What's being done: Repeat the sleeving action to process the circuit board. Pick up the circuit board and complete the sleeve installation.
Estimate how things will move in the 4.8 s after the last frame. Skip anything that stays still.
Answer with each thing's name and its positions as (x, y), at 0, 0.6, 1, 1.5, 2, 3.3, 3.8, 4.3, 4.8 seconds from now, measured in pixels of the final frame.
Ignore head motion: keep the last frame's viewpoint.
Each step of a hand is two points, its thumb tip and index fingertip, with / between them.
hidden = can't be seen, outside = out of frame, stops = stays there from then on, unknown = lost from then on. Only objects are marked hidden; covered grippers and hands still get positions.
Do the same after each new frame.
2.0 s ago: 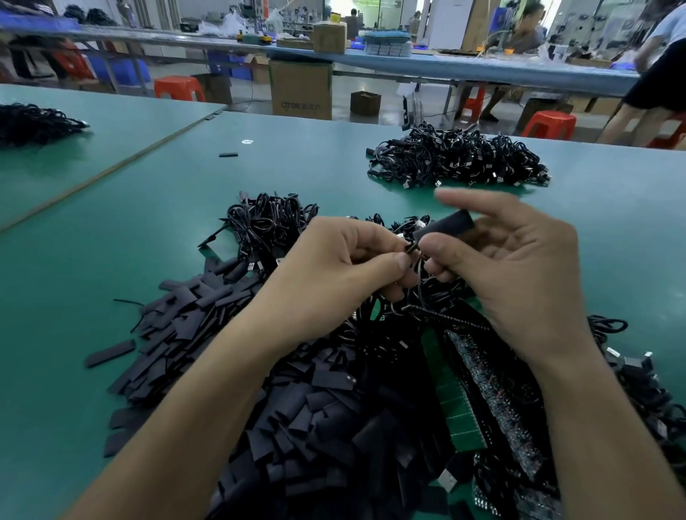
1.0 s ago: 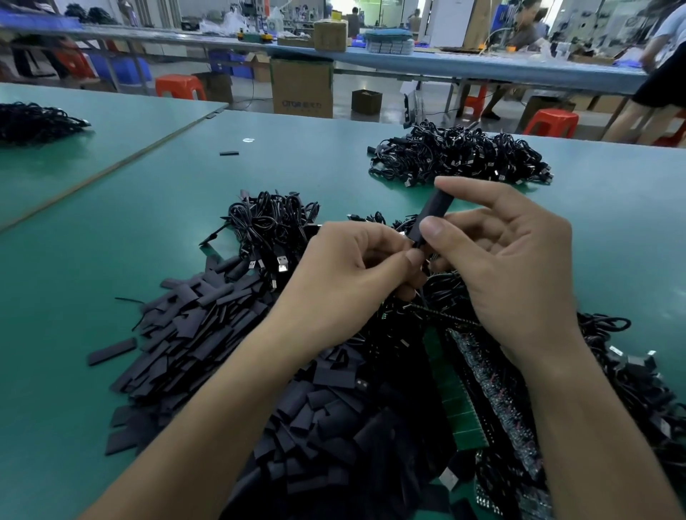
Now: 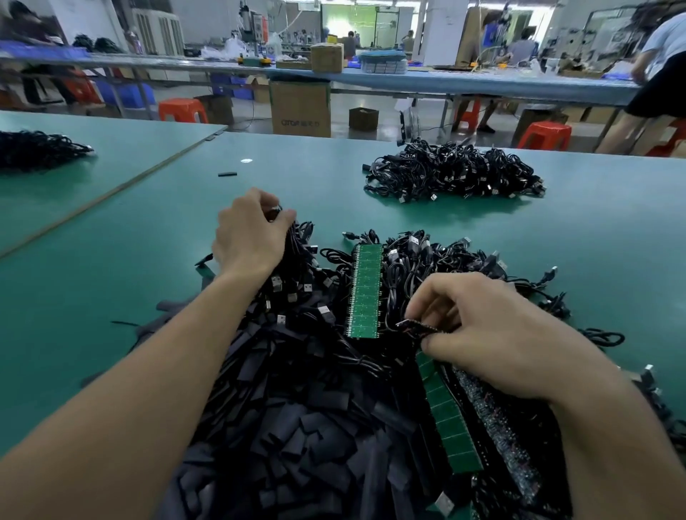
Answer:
black heat-shrink sleeve: (340, 202) (286, 192) stops
black cable with small circuit board: (274, 217) (280, 229) stops
green circuit board panel: (422, 327) (441, 296) (442, 292) (446, 292) (431, 328) (438, 324) stops
black cable with small circuit board: hidden (419, 298) (411, 297) (388, 286) (245, 200) (380, 243) (399, 248) (405, 252) (404, 252)
black heat-shrink sleeve: hidden hidden hidden hidden hidden (460, 231) (454, 247) stops
left hand: (289, 204)/(273, 199) (428, 284)/(419, 289) (418, 286)/(415, 295) (396, 253)/(399, 268) (279, 151)/(285, 168) (377, 242)/(382, 239) (392, 252)/(398, 251) (400, 256)/(404, 255) (398, 254)/(401, 254)
right hand: (420, 340)/(408, 323) (407, 309)/(420, 299) (409, 307)/(411, 302) (416, 306)/(417, 300) (397, 352)/(407, 324) (442, 227)/(433, 211) (420, 254)/(429, 230) (431, 254)/(428, 228) (436, 250)/(434, 230)

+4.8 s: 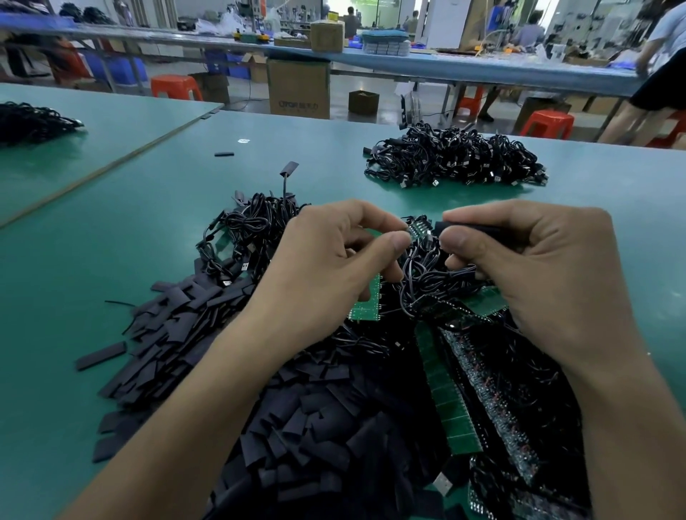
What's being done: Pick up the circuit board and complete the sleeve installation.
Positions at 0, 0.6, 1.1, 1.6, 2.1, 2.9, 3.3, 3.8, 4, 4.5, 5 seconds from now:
black cable with small circuit board: (413, 233) (411, 243) (409, 243) (408, 242) (405, 249) (402, 240) (402, 234) (405, 240) (413, 245) (385, 234) (288, 190)
black heat-shrink sleeve: (467, 231) (459, 242) (454, 254) (452, 247) (443, 249) (435, 226) (428, 211) (427, 213) (432, 214) (456, 202) (290, 175)
left hand: (406, 235)/(409, 235) (403, 242)/(413, 241) (409, 251)/(392, 255) (398, 244)/(381, 264) (397, 250)/(397, 272) (400, 251)/(407, 271) (399, 244)/(409, 262) (401, 245)/(411, 266) (407, 249)/(418, 266) (387, 266)/(380, 241) (298, 183)/(280, 180)
right hand: (447, 230)/(445, 209) (428, 250)/(429, 220) (424, 263)/(412, 235) (431, 251)/(423, 229) (414, 251)/(410, 228) (430, 221)/(460, 180) (441, 202)/(449, 179) (431, 209)/(446, 178) (434, 207)/(451, 177) (468, 200)/(490, 165) (427, 308)/(418, 296)

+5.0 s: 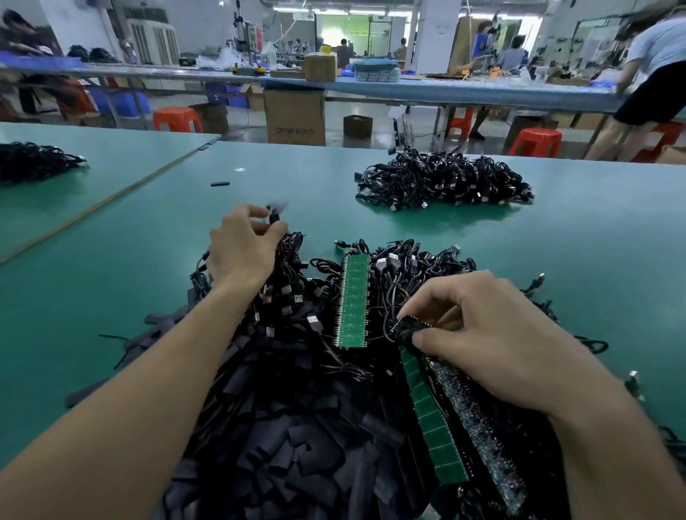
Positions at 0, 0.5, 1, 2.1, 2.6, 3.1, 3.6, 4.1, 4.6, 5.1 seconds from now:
green circuit board panel: (416, 327) (419, 301) (417, 303) hidden (404, 377) stops
black cable with small circuit board: (274, 223) (271, 241) stops
black cable with small circuit board: hidden hidden (398, 304) (244, 229) (271, 203) (283, 199) (351, 246) (377, 268) stops
black heat-shrink sleeve: hidden hidden hidden hidden hidden hidden (396, 288) (425, 254) (424, 260) (426, 264)
left hand: (285, 215)/(268, 211) (335, 228)/(333, 244) (409, 291)/(405, 306) (263, 196)/(288, 195) (272, 206)/(271, 201) (286, 204)/(280, 192) (350, 255)/(353, 246) (370, 276)/(378, 269) (369, 272)/(375, 261) (373, 277)/(384, 270)
right hand: (407, 336)/(397, 325) (399, 304)/(412, 297) (404, 310)/(408, 301) (364, 325)/(379, 307) (312, 370)/(311, 358) (320, 366)/(316, 366) (404, 291)/(383, 258) (412, 256)/(415, 236) (411, 257)/(413, 244) (413, 267)/(411, 243)

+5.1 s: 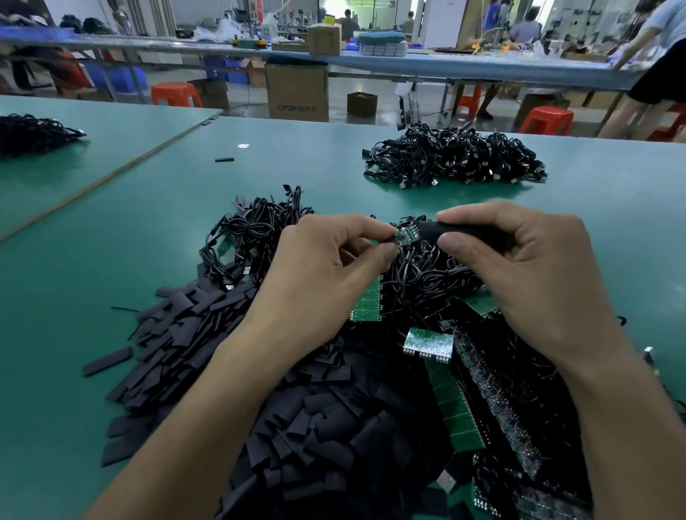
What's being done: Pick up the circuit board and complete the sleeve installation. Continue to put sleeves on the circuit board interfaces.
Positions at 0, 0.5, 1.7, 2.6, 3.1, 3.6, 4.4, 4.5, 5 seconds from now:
black cable with small circuit board: (401, 236) (403, 254) (403, 257) (404, 257) (404, 256) (394, 246) (388, 249) (381, 246) (279, 122)
black heat-shrink sleeve: (450, 233) (451, 254) (445, 257) (443, 255) (437, 242) (422, 225) (412, 241) (409, 240) hidden
left hand: (394, 247)/(405, 239) (392, 256)/(406, 246) (400, 255)/(396, 283) (390, 262)/(399, 281) (402, 259)/(404, 283) (400, 252)/(409, 268) (389, 252)/(394, 267) (377, 247)/(383, 263) (258, 138)/(272, 153)
right hand: (436, 235)/(436, 210) (446, 261)/(434, 238) (438, 265)/(428, 237) (430, 254)/(421, 239) (424, 248)/(437, 197) (431, 214)/(444, 190) (413, 228)/(431, 215) (413, 228)/(428, 219) (352, 327)/(341, 299)

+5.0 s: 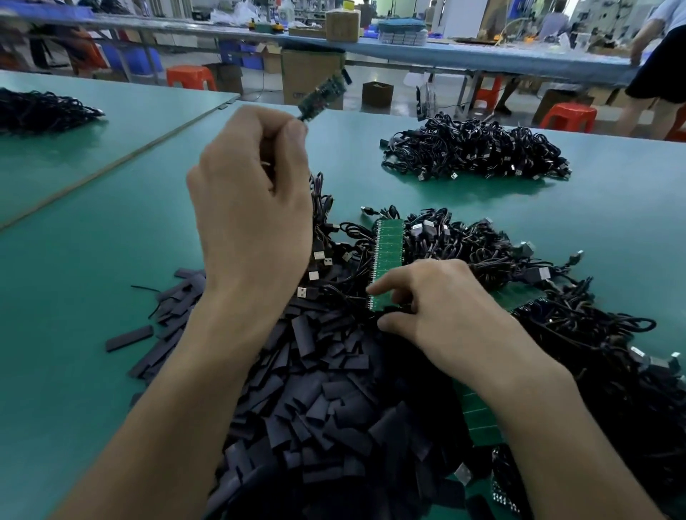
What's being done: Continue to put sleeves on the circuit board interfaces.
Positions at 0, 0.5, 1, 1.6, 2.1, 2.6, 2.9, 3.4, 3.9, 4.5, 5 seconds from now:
black cable with small circuit board: (317, 102) (327, 124) (379, 183) (417, 213) (423, 219) (437, 227) (434, 220) (434, 236) (431, 244) (421, 243) (418, 245)
black heat-shrink sleeve: hidden hidden (456, 216) (481, 213) (480, 216) (487, 229) (483, 223) (482, 240) (472, 246) (462, 244) (457, 244)
left hand: (294, 118)/(307, 134) (305, 129)/(315, 155) (360, 186)/(360, 209) (393, 211)/(397, 241) (410, 221)/(408, 253) (429, 229)/(406, 264) (422, 219)/(413, 247) (426, 230)/(416, 257) (428, 243)/(415, 263) (412, 236)/(410, 265) (413, 246)/(408, 277)
right hand: (373, 316)/(363, 288) (309, 334)/(307, 324) (445, 210)/(435, 178) (458, 213)/(465, 183) (452, 216)/(462, 182) (463, 236)/(464, 208) (460, 229)/(462, 200) (466, 247)/(457, 217) (446, 249)/(438, 225) (439, 248)/(433, 221) (441, 241)/(435, 227)

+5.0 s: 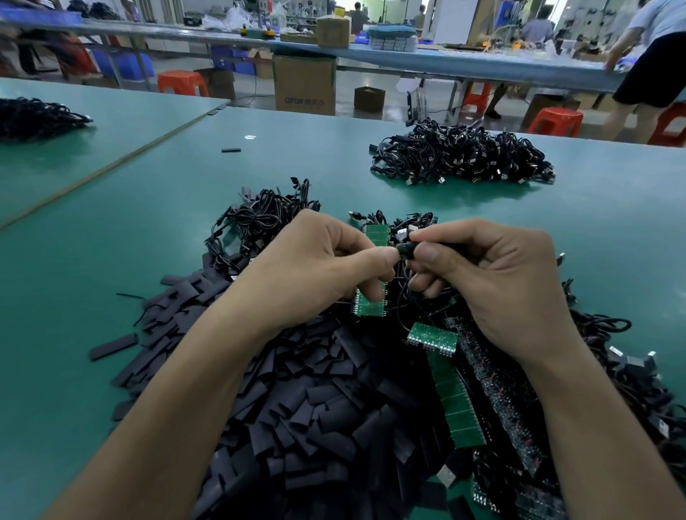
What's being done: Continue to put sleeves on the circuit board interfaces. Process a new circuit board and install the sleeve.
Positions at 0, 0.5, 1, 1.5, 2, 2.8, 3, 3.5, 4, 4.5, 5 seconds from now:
black cable with small circuit board: (399, 251) (402, 252) (403, 246) (402, 249) (401, 252) (402, 250) (400, 249) (405, 252) (395, 243) (400, 245) (314, 202)
black heat-shrink sleeve: (435, 250) (437, 251) (440, 246) (440, 249) (439, 252) (444, 253) (442, 254) (438, 239) (417, 219) (423, 220) (302, 150)
left hand: (394, 252)/(389, 282) (397, 253)/(396, 279) (393, 245)/(399, 270) (392, 250)/(396, 269) (393, 258)/(396, 273) (395, 252)/(392, 266) (394, 256)/(392, 272) (393, 260)/(409, 271) (401, 249)/(409, 262) (409, 256)/(413, 264) (340, 212)/(329, 209)
right hand: (419, 247)/(413, 234) (419, 249)/(414, 232) (413, 255)/(414, 226) (413, 254)/(414, 230) (412, 253)/(411, 236) (410, 256)/(414, 235) (409, 257)/(413, 235) (407, 253)/(422, 199) (417, 217)/(431, 189) (422, 216)/(443, 176) (433, 238)/(431, 213)

